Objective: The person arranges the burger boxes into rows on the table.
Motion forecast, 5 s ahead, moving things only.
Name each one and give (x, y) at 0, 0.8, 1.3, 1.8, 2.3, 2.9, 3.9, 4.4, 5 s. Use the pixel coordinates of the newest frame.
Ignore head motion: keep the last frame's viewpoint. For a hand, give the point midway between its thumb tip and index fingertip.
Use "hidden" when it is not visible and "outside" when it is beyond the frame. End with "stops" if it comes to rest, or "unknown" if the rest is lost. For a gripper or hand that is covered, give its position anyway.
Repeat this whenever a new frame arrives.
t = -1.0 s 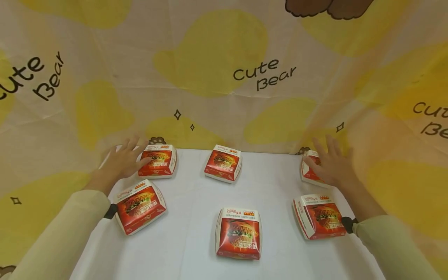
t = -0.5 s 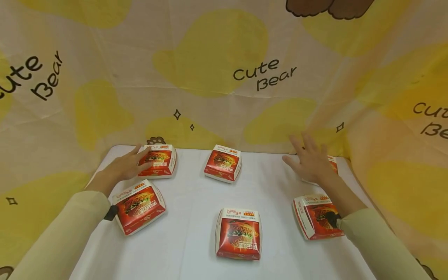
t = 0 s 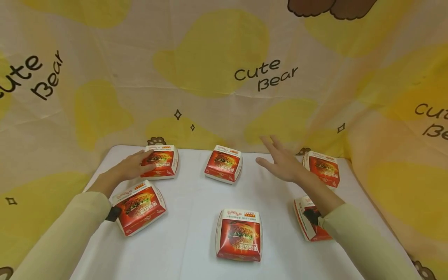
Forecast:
red and white burger box: (160, 162) (171, 164) (176, 167) (181, 170) (183, 171) stops
left hand: (151, 159) (161, 161) (166, 164) (171, 165) (171, 166) (173, 167) (172, 166) (172, 165) (175, 169)
right hand: (256, 147) (222, 150) (200, 158) (189, 170) (190, 178) (190, 177) (189, 178) (191, 176) (193, 174)

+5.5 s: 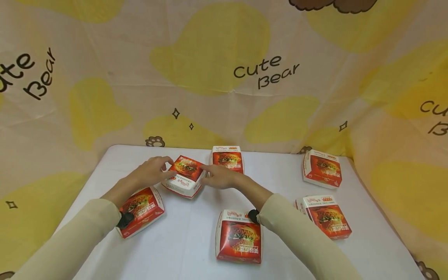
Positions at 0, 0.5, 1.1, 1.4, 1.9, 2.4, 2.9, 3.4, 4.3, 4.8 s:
red and white burger box: (139, 211) (139, 211) (139, 211) (139, 211) (139, 211) (139, 211) (137, 209) (143, 214) (160, 224) (170, 225)
left hand: (172, 170) (176, 168) (177, 168) (177, 169) (173, 165) (147, 178) (132, 193) (135, 199) (148, 210) (159, 213)
right hand: (197, 173) (195, 172) (195, 172) (196, 172) (196, 170) (197, 177) (196, 195) (193, 202) (182, 211) (186, 213)

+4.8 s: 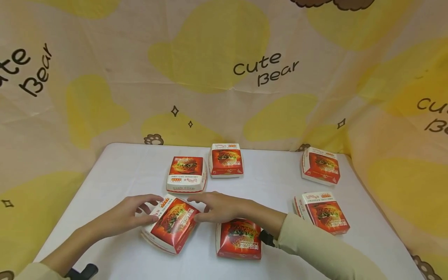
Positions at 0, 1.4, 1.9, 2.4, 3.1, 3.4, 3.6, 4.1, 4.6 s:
red and white burger box: (171, 223) (182, 224) stops
left hand: (159, 211) (169, 214) (170, 211) (169, 213) (172, 214) (170, 212) (170, 213) (174, 210) (210, 224)
right hand: (186, 210) (192, 217) (192, 217) (193, 217) (195, 212) (195, 212) (194, 211) (205, 203) (232, 208)

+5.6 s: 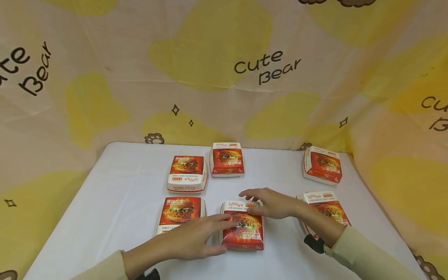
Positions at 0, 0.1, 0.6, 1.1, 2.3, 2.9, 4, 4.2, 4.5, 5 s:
red and white burger box: (242, 226) (242, 223) (240, 221) (238, 221) (232, 219) (234, 220) stops
left hand: (231, 239) (231, 236) (231, 224) (230, 217) (227, 217) stops

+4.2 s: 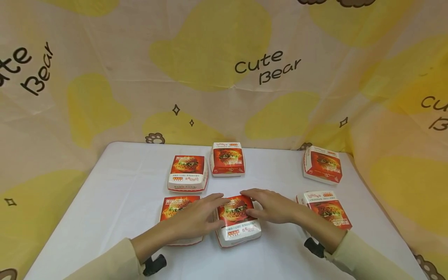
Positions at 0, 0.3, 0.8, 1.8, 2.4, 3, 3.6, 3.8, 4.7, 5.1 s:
left hand: (225, 214) (225, 212) (226, 215) (224, 190) (217, 157) (222, 162) (229, 170) (228, 169) (227, 167) (229, 171)
right hand: (240, 203) (240, 204) (241, 205) (241, 187) (245, 161) (241, 159) (243, 157) (243, 158) (244, 155) (244, 159)

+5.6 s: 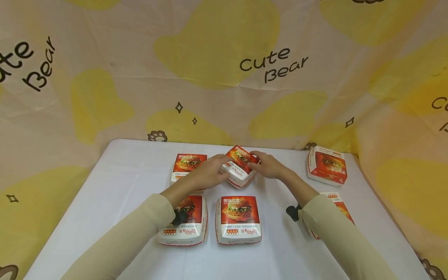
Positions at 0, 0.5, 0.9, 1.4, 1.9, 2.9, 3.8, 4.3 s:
left hand: (230, 167) (229, 169) (230, 170) (230, 172) (229, 174) (257, 182) (278, 205) (284, 210)
right hand: (246, 159) (247, 157) (247, 158) (245, 160) (245, 162) (303, 172) (332, 195) (323, 197)

